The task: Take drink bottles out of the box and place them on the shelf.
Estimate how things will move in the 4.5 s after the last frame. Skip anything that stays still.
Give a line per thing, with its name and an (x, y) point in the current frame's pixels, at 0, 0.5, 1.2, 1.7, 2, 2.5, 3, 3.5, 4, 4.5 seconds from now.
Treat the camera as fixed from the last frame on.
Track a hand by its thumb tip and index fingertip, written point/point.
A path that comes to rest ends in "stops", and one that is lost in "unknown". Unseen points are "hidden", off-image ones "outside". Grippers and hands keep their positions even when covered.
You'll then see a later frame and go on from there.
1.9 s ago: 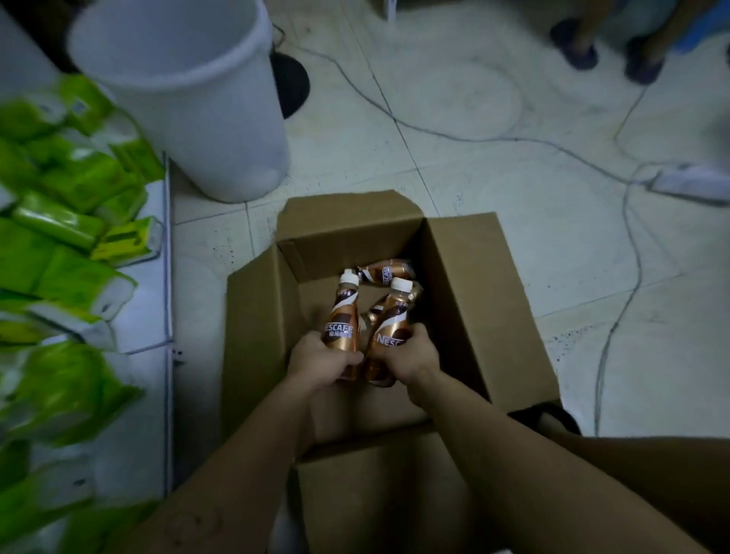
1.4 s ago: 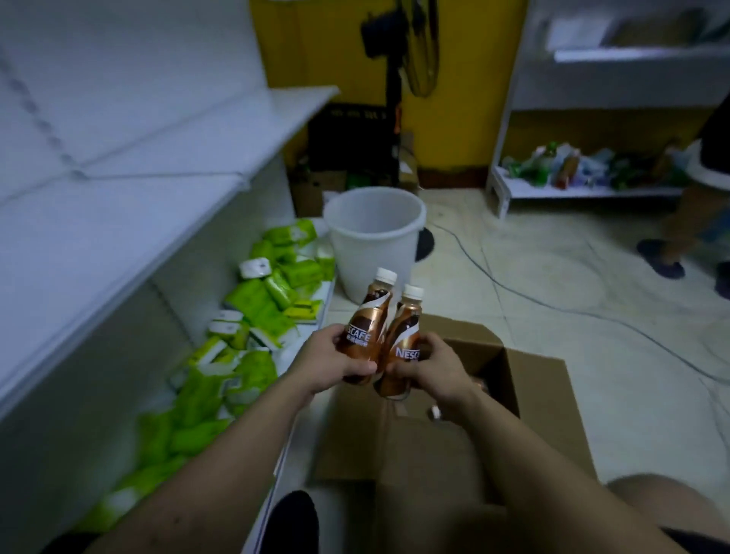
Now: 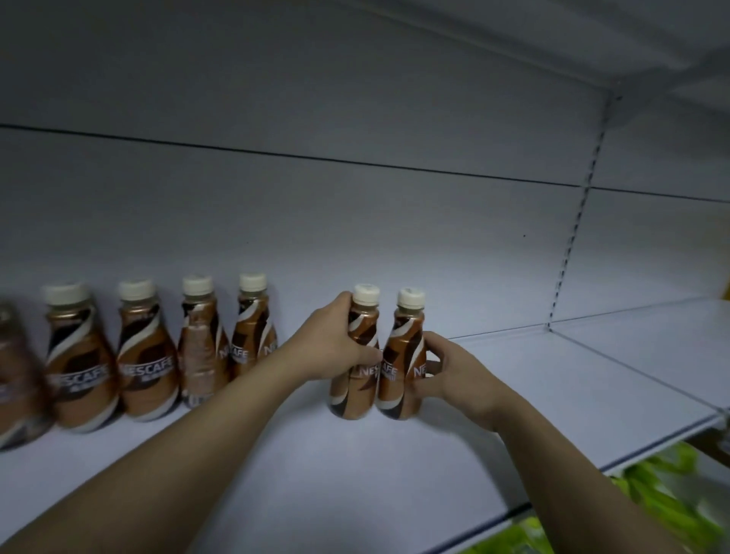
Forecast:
brown Nescafe coffee bottle: (357, 354) (342, 346) (296, 342) (294, 347) (296, 321) stops
brown Nescafe coffee bottle: (401, 355) (381, 346) (330, 327) (322, 327) (337, 345) stops
left hand: (386, 355)/(372, 313) (367, 313)/(357, 284) (319, 305)/(307, 272) (322, 302)/(312, 265) (378, 298)/(375, 264) (635, 465)/(624, 400) outside outside outside outside
right hand: (406, 394)/(395, 347) (375, 379)/(392, 347) (339, 359)/(350, 334) (343, 366)/(333, 330) (374, 367)/(402, 316) (663, 492)/(712, 423) outside outside outside outside

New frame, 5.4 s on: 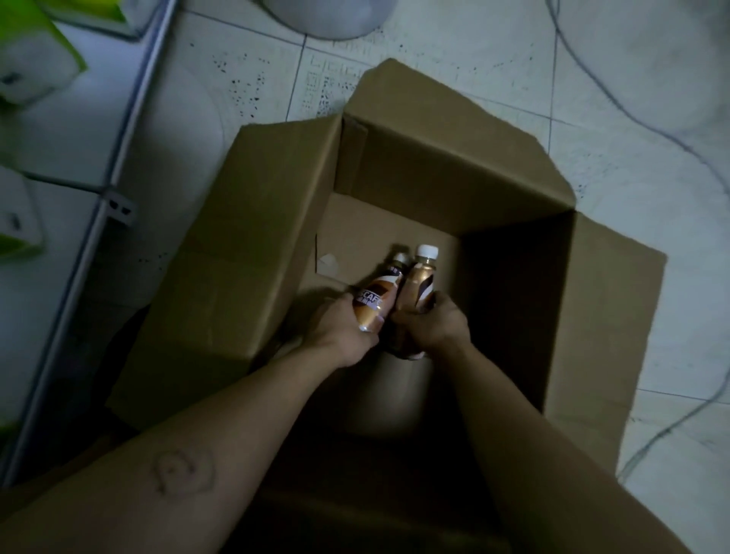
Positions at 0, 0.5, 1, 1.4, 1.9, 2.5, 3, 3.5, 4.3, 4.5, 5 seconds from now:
brown Nescafe coffee bottle: (378, 297) (458, 184) hidden hidden hidden hidden hidden hidden hidden hidden hidden
brown Nescafe coffee bottle: (415, 297) (556, 240) hidden hidden hidden hidden hidden hidden hidden hidden hidden
left hand: (381, 338)/(361, 302) (470, 298)/(443, 203) unknown
right hand: (392, 312)/(414, 300) (499, 278)/(524, 228) unknown

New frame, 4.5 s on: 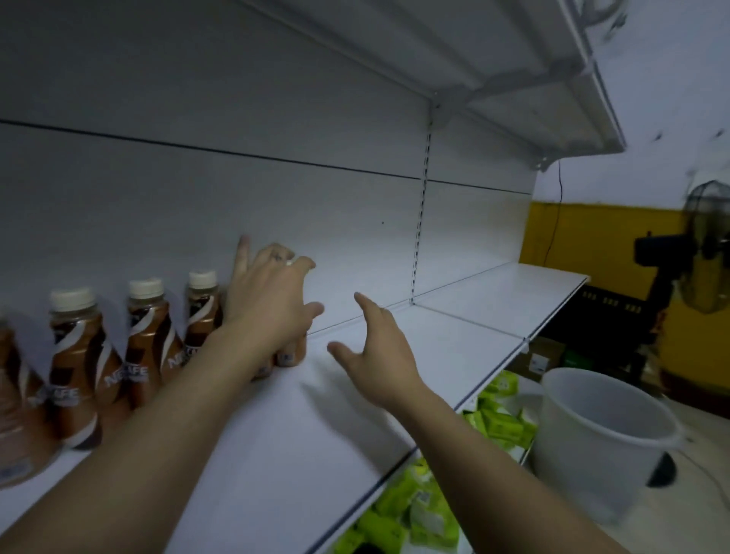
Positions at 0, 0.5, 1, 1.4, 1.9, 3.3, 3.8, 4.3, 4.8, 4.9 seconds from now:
brown Nescafe coffee bottle: (16, 411) (16, 411) (16, 411) (16, 411) (16, 411) (16, 411) (16, 411) (16, 411) outside outside
left hand: (325, 299)/(315, 254) (337, 315)/(319, 276) (322, 344)/(304, 301) (153, 376)/(114, 326) outside outside outside outside outside outside
right hand: (330, 340)/(358, 288) (350, 327)/(374, 272) (316, 353)/(332, 298) (193, 405)/(206, 325) outside outside outside outside/(29, 290) outside outside

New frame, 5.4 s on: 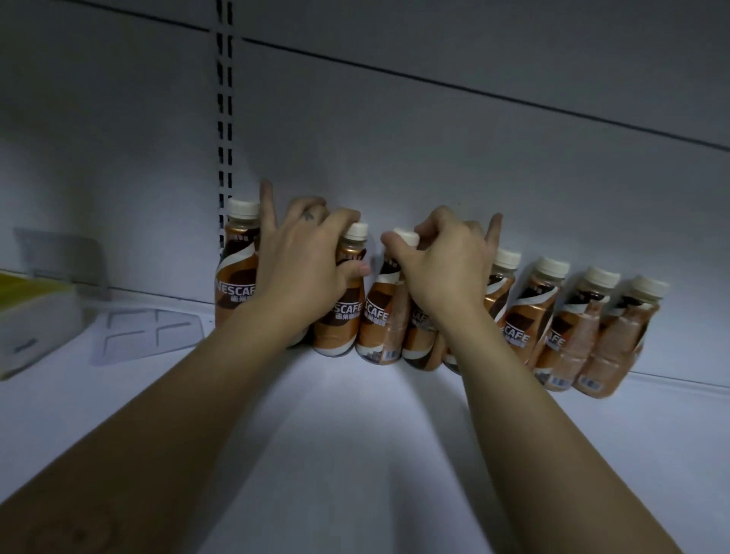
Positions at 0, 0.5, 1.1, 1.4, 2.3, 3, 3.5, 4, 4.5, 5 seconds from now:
brown Nescafe coffee bottle: (497, 295) (497, 295) (497, 317) (504, 315) (499, 314) (498, 318) (540, 335) stops
brown Nescafe coffee bottle: (386, 302) (386, 298) (385, 318) stops
brown Nescafe coffee bottle: (423, 337) (423, 337) (441, 313) (444, 310) (444, 308) (443, 312) (467, 330) stops
left hand: (373, 259)/(354, 210) (367, 254)/(354, 207) (466, 260)/(482, 228) (468, 255)/(480, 234) (475, 262)/(466, 235) (465, 277)/(460, 237) (491, 287)/(469, 232) (558, 275)/(576, 237) (557, 275)/(576, 252) (584, 277)/(565, 254)
right hand: (391, 223)/(419, 233) (399, 230)/(412, 218) (494, 263)/(510, 242) (495, 254)/(506, 243) (486, 256)/(502, 239) (496, 267)/(503, 233) (575, 253)/(580, 230) (610, 266)/(615, 255) (575, 267)/(604, 267) (592, 274)/(604, 257)

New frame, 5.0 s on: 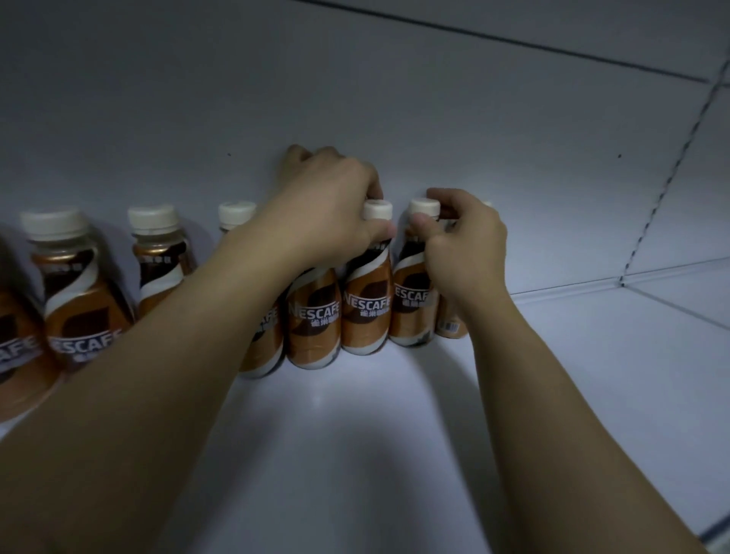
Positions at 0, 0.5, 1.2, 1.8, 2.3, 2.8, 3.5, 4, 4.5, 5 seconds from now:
brown Nescafe coffee bottle: (452, 320) (452, 320) (452, 320) (452, 320) (458, 273) (461, 274) (463, 277) (471, 275) stops
brown Nescafe coffee bottle: (162, 263) (162, 263) (162, 263) (162, 263) (162, 263) (162, 263) (162, 263) (162, 263) (172, 316) (176, 332)
left hand: (404, 216)/(383, 193) (406, 218)/(371, 197) (330, 258)/(342, 206) (345, 248)/(337, 182) (391, 244)/(392, 166) (404, 258)/(404, 195) (396, 263)/(409, 198) (265, 240)/(269, 140) (174, 308)/(187, 194) (169, 288)/(176, 207)
right hand: (417, 209)/(427, 188) (429, 216)/(423, 189) (418, 214)/(426, 196) (440, 187)/(450, 181) (455, 220)/(477, 196) (454, 224)/(478, 195) (459, 219)/(471, 188) (357, 218)/(371, 163) (241, 333)/(236, 194) (249, 334)/(244, 201)

